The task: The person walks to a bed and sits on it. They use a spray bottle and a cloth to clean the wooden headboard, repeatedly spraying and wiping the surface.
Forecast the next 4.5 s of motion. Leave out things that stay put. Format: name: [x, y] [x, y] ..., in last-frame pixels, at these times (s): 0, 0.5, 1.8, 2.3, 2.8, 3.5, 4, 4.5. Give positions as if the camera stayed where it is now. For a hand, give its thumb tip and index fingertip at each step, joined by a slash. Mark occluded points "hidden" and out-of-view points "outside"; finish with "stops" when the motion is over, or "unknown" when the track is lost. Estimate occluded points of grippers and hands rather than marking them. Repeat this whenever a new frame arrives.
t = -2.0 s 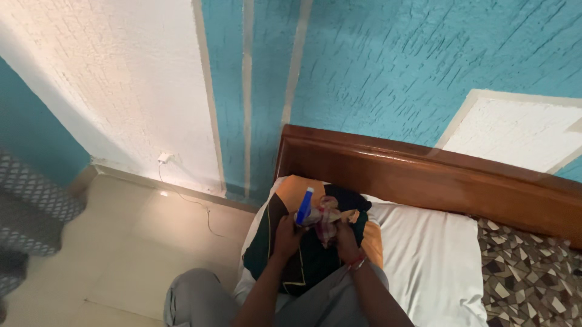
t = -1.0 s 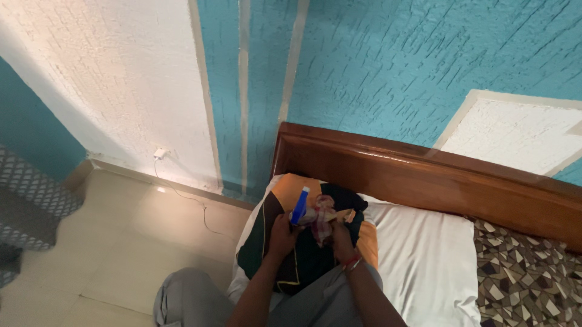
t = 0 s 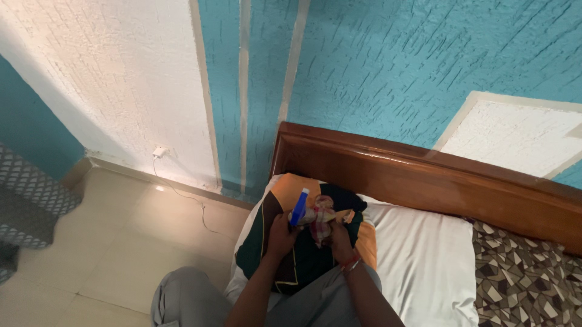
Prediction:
red and white checked cloth: [322, 219] [321, 218] [322, 220] [321, 219] [320, 221] [320, 220] [395, 175] [369, 160]
right hand: [332, 218]/[324, 220] [331, 218]/[323, 221] [329, 220]/[321, 220] [330, 218]/[321, 221] [327, 220]/[321, 218] [332, 219]/[324, 221] [412, 179]/[417, 172] [344, 154]/[357, 136]

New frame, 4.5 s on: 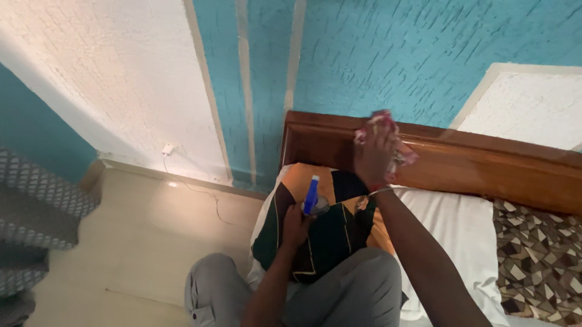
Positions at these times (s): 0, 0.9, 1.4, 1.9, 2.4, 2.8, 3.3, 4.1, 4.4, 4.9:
red and white checked cloth: [385, 144] [322, 131] [338, 136] [431, 154] [428, 158] [338, 137] [306, 140] [309, 139] [310, 139] [322, 140]
right hand: [358, 139]/[371, 119] [293, 147]/[286, 135] [320, 163]/[313, 137] [419, 168]/[414, 147] [412, 154]/[415, 140] [334, 124]/[331, 115] [311, 150]/[308, 122] [317, 139]/[310, 125] [318, 139]/[312, 125] [328, 157]/[330, 125]

